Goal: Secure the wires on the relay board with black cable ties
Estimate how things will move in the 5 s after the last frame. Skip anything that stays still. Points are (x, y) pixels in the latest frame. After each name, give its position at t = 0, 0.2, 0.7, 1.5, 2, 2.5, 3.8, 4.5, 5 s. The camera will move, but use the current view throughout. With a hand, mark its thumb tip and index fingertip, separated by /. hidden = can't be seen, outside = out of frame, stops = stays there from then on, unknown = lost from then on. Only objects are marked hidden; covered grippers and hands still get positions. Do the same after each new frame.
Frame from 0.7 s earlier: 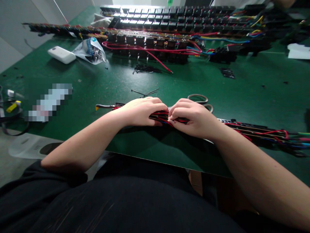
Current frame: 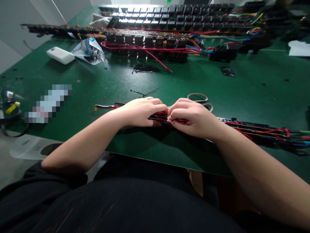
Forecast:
left hand: (158, 123)/(167, 115) (159, 125)/(165, 116) (158, 126)/(163, 118) (158, 126)/(162, 117) (159, 126)/(163, 118) (159, 126)/(161, 117) (161, 109)/(167, 113) stops

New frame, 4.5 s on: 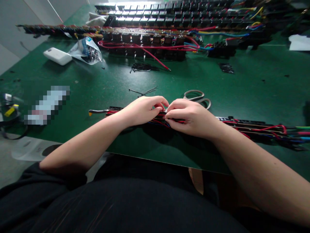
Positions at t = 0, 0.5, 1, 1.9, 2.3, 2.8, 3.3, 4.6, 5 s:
left hand: (159, 108)/(167, 108) (161, 108)/(167, 109) (162, 111)/(169, 103) (159, 112)/(164, 112) (159, 112)/(166, 113) (160, 112)/(162, 113) (157, 112)/(164, 112) (163, 114)/(167, 112) (162, 113)/(165, 114)
right hand: (167, 119)/(167, 124) (167, 121)/(167, 125) (167, 120)/(164, 122) (168, 114)/(168, 115) (168, 113)/(170, 113) (168, 115)/(172, 113) (169, 112)/(169, 114) (172, 108)/(169, 112) (171, 108)/(169, 112)

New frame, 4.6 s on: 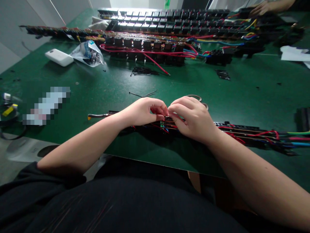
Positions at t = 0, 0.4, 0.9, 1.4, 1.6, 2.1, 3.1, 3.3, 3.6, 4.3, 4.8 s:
long black relay board with red wires: (198, 129) (198, 130) (198, 129) (197, 130) (197, 130) (197, 130) (198, 118) (195, 115) (189, 104) (178, 87) (184, 89)
black cable tie: (167, 115) (167, 115) (169, 113) (164, 116) (165, 114) (164, 113) (164, 98) stops
left hand: (162, 118)/(166, 116) (162, 117)/(164, 118) (161, 118)/(164, 120) (160, 113)/(163, 116) (161, 112)/(163, 114) (161, 112)/(161, 114) (142, 88)/(143, 89) (134, 92)/(136, 89) (134, 93)/(134, 95) (153, 84)/(150, 88) (161, 93)/(163, 99)
right hand: (171, 113)/(168, 116) (170, 112)/(168, 116) (174, 108)/(173, 111) (171, 116)/(166, 118) (169, 117)/(165, 119) (165, 123)/(163, 121) (163, 118)/(164, 108) (164, 116)/(164, 106) (164, 108)/(165, 98) (161, 92)/(156, 87) (166, 98)/(158, 95)

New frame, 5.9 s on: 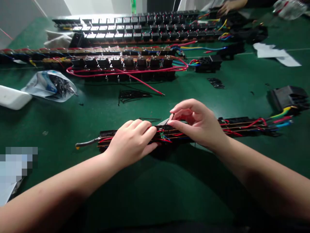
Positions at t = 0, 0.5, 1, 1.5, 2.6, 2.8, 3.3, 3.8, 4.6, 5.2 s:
long black relay board with red wires: (188, 131) (188, 132) (188, 132) (188, 131) (188, 130) (187, 130) (187, 130) (187, 131) (179, 126) (183, 127)
black cable tie: (172, 118) (169, 119) (164, 128) (162, 130) (165, 137) (165, 136) (165, 136) (165, 136) hidden hidden
left hand: (156, 139)/(152, 132) (156, 141)/(153, 132) (156, 140)/(163, 141) (159, 143)/(164, 145) (162, 136)/(161, 141) (162, 136)/(160, 141) (161, 136)/(158, 140) (161, 135)/(159, 140) (165, 133)/(163, 134) (165, 134)/(161, 136)
right hand: (167, 122)/(172, 112) (170, 119)/(175, 112) (165, 125)/(170, 127) (164, 130)/(167, 131) (168, 135)/(165, 136) (166, 135)/(165, 136) (167, 136)/(166, 136) (165, 136)/(165, 136) (163, 134)/(163, 134) (165, 135)/(164, 136)

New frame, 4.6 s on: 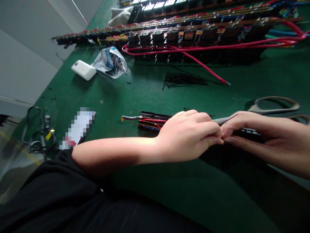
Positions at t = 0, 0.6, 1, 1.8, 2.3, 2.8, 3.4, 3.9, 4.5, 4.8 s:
long black relay board with red wires: (257, 135) (267, 140) (270, 142) (273, 144) (278, 148) (269, 148) (267, 147) stops
left hand: (223, 138)/(216, 137) (224, 139)/(214, 138) (224, 140)/(217, 140) (219, 139)/(216, 141) (216, 142)/(217, 142) (215, 152)/(210, 155) (218, 157)/(208, 159) (218, 160)/(203, 161) (219, 165)/(199, 162) (219, 165)/(202, 162)
right hand: (222, 138)/(219, 137) (225, 140)/(222, 141) (226, 140)/(225, 141) (232, 137)/(236, 140) (233, 141)/(235, 144) (217, 146)/(215, 144) (219, 142)/(220, 145) (219, 142)/(219, 145) (221, 145)/(218, 146) (220, 144)/(216, 144)

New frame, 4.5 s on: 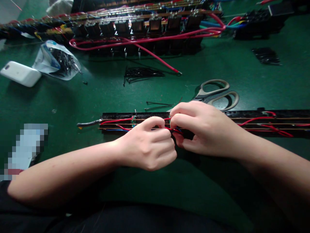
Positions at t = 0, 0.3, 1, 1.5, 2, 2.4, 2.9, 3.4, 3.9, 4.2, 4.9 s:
long black relay board with red wires: (206, 124) (206, 123) (203, 123) (201, 123) (203, 123) (203, 123) (202, 123) (201, 123) stops
black cable tie: hidden hidden (172, 135) (170, 147) stops
black cable tie: hidden hidden hidden hidden (136, 112) (134, 104) (128, 106) (129, 107) (127, 109) stops
left hand: (176, 148)/(162, 150) (176, 148)/(164, 150) (174, 166)/(165, 162) (136, 112)/(135, 112) (133, 110)/(133, 114) (135, 101)/(132, 102) (139, 111)/(134, 118) (142, 108)/(134, 121) (142, 108)/(135, 121) (143, 112)/(135, 122) (143, 112)/(132, 124)
right hand: (177, 130)/(175, 131) (176, 128)/(173, 129) (172, 129)/(168, 126) stops

